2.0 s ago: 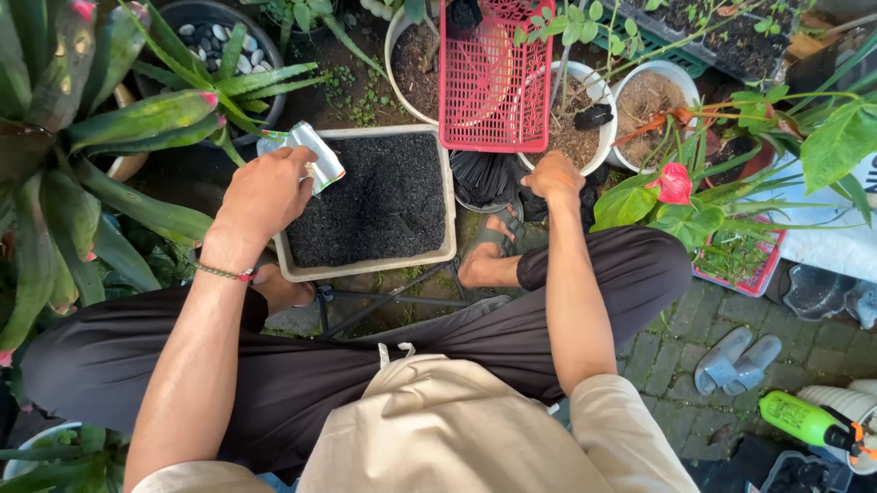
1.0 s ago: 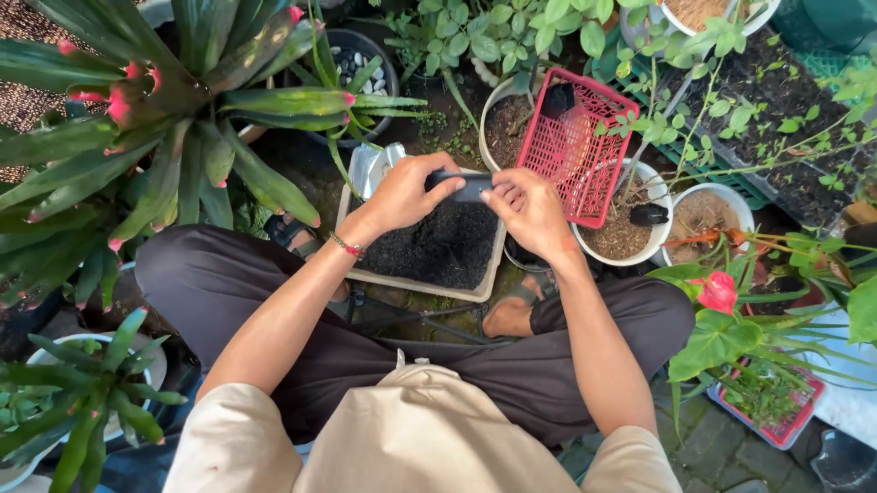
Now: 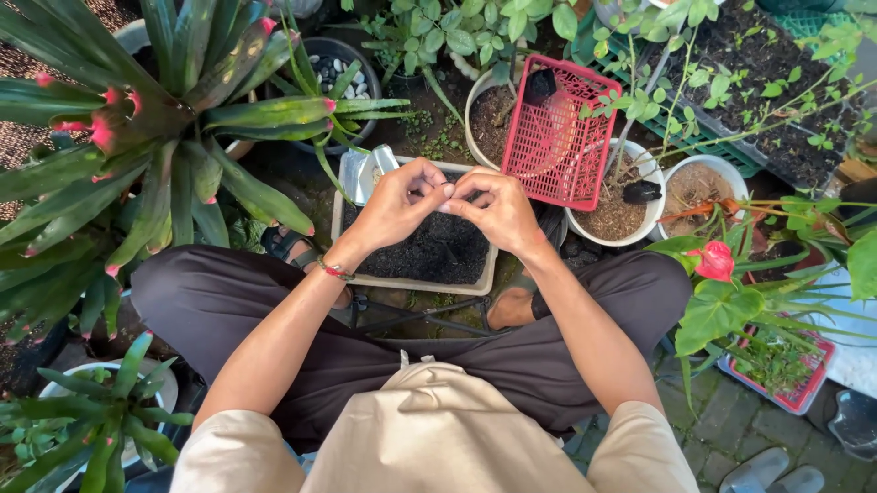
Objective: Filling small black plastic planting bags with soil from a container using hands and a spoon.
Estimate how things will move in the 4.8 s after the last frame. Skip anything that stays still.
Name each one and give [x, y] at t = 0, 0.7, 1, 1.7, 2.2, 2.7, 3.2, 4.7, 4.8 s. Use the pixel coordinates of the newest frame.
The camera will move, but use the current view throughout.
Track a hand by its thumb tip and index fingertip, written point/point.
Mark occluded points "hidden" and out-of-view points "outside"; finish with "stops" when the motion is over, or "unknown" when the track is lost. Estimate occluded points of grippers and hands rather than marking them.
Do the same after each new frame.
left hand: [445, 192]/[441, 190] [432, 202]/[431, 189] [420, 193]/[417, 176] [415, 190]/[419, 189] [409, 185]/[421, 185] [424, 187]/[431, 195] [421, 178]/[422, 184] [415, 179]/[423, 154] [417, 181]/[423, 159]
right hand: [444, 206]/[451, 198] [458, 184]/[470, 166] [457, 187]/[462, 184] [474, 178]/[479, 192] [479, 189]/[483, 209] [485, 190]/[487, 206] [485, 182]/[493, 199] [463, 174]/[466, 170] [463, 176]/[461, 177]

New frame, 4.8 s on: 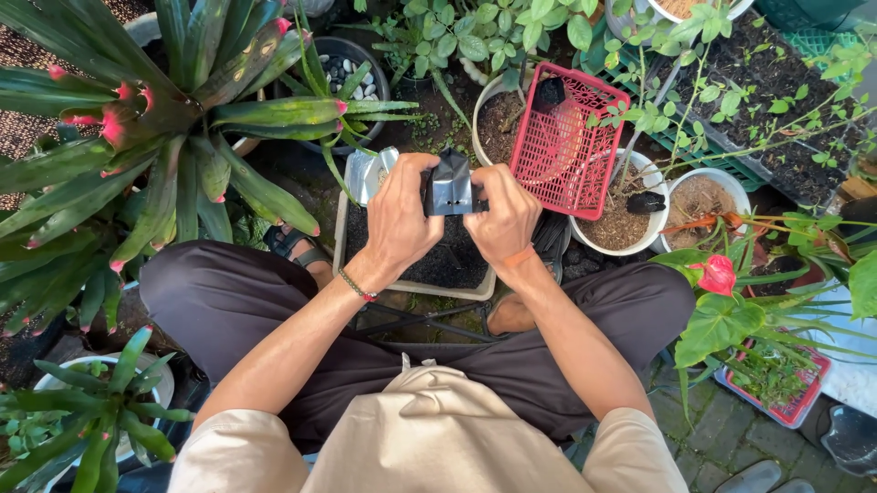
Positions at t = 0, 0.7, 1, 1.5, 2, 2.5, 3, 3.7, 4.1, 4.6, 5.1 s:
small black plastic planting bag: [449, 185] [449, 197] [458, 201] [456, 199] [468, 205] [453, 210] [437, 171] [457, 180] [457, 185] [462, 190] [466, 192]
left hand: [428, 185]/[436, 163] [422, 182]/[427, 186] [435, 196]/[437, 208] [426, 192]/[431, 206] [394, 193]/[424, 178] [414, 195]/[427, 195] [400, 172]/[401, 158] [424, 194]/[418, 191] [421, 196]/[415, 194] [420, 198]/[425, 200] [421, 193]/[428, 181]
right hand: [473, 181]/[472, 182] [480, 201]/[484, 221] [486, 197]/[491, 223] [488, 200]/[489, 223] [498, 203]/[508, 209] [479, 214]/[475, 193] [489, 180]/[483, 173] [456, 203]/[456, 192] [454, 213]/[449, 202] [465, 201]/[454, 193] [479, 202]/[456, 189]

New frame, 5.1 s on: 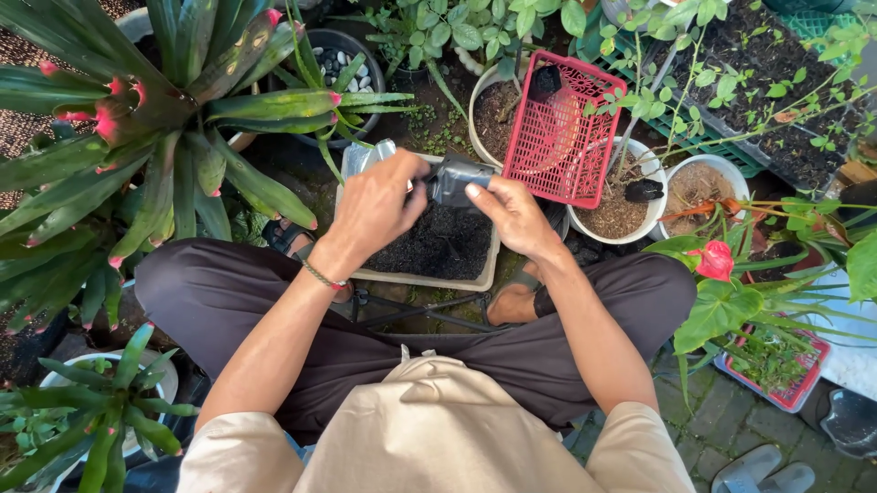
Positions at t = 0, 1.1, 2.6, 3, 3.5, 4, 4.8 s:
small black plastic planting bag: [460, 182] [466, 183] [464, 188] [464, 183] [446, 198] [445, 200] [430, 211]
left hand: [414, 184]/[421, 171] [437, 177]/[434, 186] [427, 189]/[425, 188] [434, 192]/[434, 162] [436, 230]/[453, 162] [439, 231]/[450, 172] [423, 240]/[440, 179]
right hand: [473, 192]/[450, 179] [462, 203]/[450, 194] [456, 220]/[448, 201] [460, 207]/[452, 195] [456, 220]/[456, 220] [439, 228]/[449, 214] [438, 236]/[435, 223]

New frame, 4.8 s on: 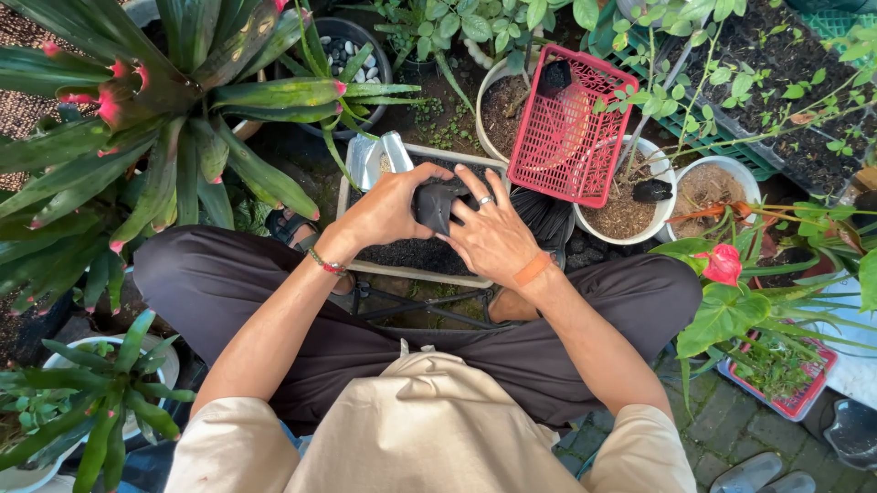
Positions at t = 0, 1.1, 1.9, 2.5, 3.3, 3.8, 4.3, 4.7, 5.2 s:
small black plastic planting bag: [437, 205] [443, 201] [445, 203] [420, 178] [394, 193] [380, 205] [380, 205] [356, 185] [350, 178]
left hand: [429, 234]/[448, 174] [439, 229]/[452, 176] [437, 229]/[460, 170] [439, 210]/[438, 146] [419, 226]/[417, 168] [378, 230]/[385, 175] [361, 231]/[372, 179] [341, 203]/[346, 160] [336, 195]/[339, 150]
right hand: [443, 231]/[442, 218] [456, 230]/[441, 203] [437, 236]/[433, 213] [495, 182]/[483, 172] [452, 273]/[456, 246] [459, 217]/[454, 215] [443, 246]/[439, 239] [482, 229]/[483, 219] [448, 222]/[443, 219]

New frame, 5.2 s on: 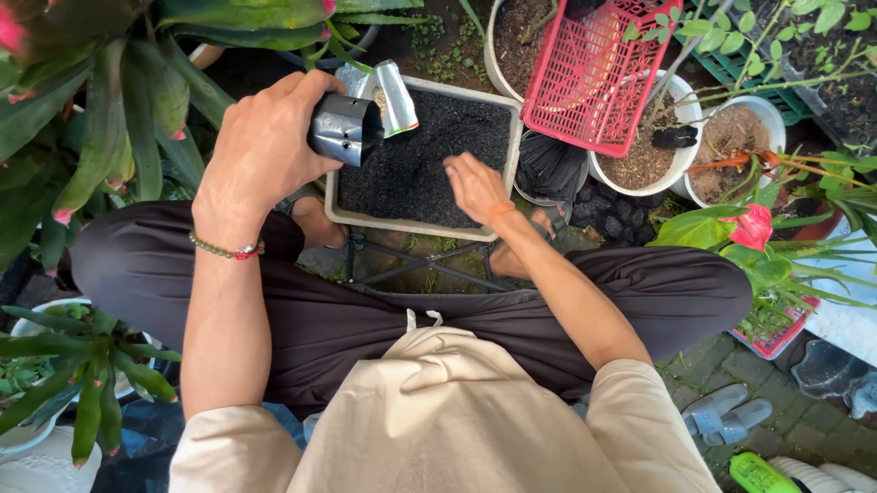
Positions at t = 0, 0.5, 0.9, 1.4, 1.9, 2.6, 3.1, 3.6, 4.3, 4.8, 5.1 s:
small black plastic planting bag: [345, 130] [347, 131] [361, 140] [366, 146] [368, 148] [372, 149] [375, 146] [397, 129] [451, 152] [459, 166] [457, 161]
metal spoon: hidden [429, 176] [438, 137] hidden hidden [473, 160] [476, 164] [544, 124] [557, 154] [525, 187] [522, 211]
left hand: [327, 153]/[329, 93] [324, 163]/[329, 87] [335, 170]/[339, 103] [340, 172]/[348, 110] [345, 178]/[355, 113] [344, 175]/[352, 112] [350, 177]/[364, 110] [389, 165]/[400, 99] [452, 188]/[460, 124] [477, 198]/[490, 127] [465, 199]/[484, 125]
right hand: [453, 167]/[448, 164] [432, 206]/[430, 197] [447, 159]/[435, 144] [471, 220]/[463, 199] [502, 163]/[496, 154] [481, 156]/[473, 153] [492, 153]/[486, 154] [595, 106]/[574, 111] [602, 136]/[577, 142] [542, 226]/[531, 214] [547, 254]/[529, 241]

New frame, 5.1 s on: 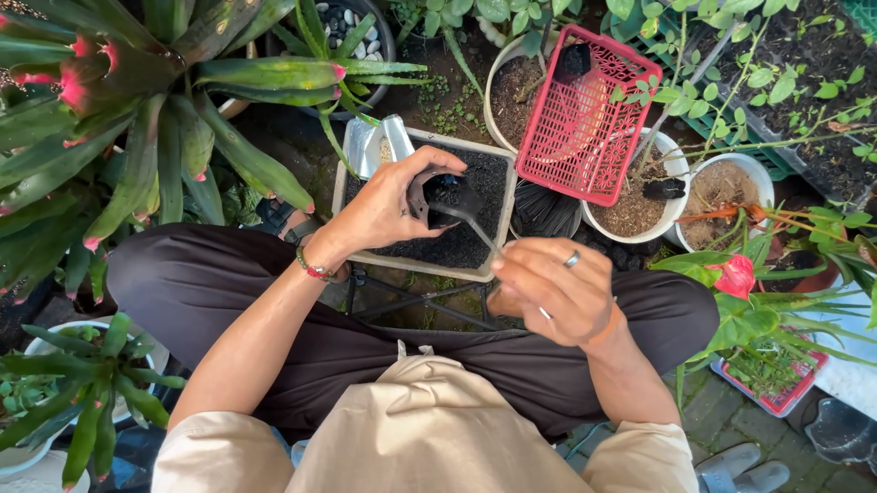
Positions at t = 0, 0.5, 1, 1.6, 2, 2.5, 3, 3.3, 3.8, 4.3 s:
small black plastic planting bag: [438, 197] [435, 192] [439, 197] [437, 195] [391, 171] [371, 165] [372, 160] [388, 174] [425, 190] [439, 196]
metal spoon: [484, 236] [478, 236] [481, 226] [487, 218] [540, 160] [484, 213] [483, 207] [482, 203] [558, 188] [518, 209]
left hand: [446, 231]/[462, 167] [451, 224]/[460, 160] [447, 225]/[461, 167] [442, 225]/[457, 165] [412, 204]/[406, 130] [402, 200]/[397, 119] [407, 192]/[392, 126] [413, 205]/[407, 132] [422, 217]/[434, 150] [432, 225]/[448, 158]
right hand: [506, 275]/[490, 262] [491, 276]/[477, 263] [485, 260]/[475, 247] [509, 253]/[495, 243] [583, 168]/[568, 158] [495, 205]/[488, 206] [484, 216]/[476, 217] [505, 193]/[495, 197] [609, 180]/[583, 187] [554, 200]/[535, 209]

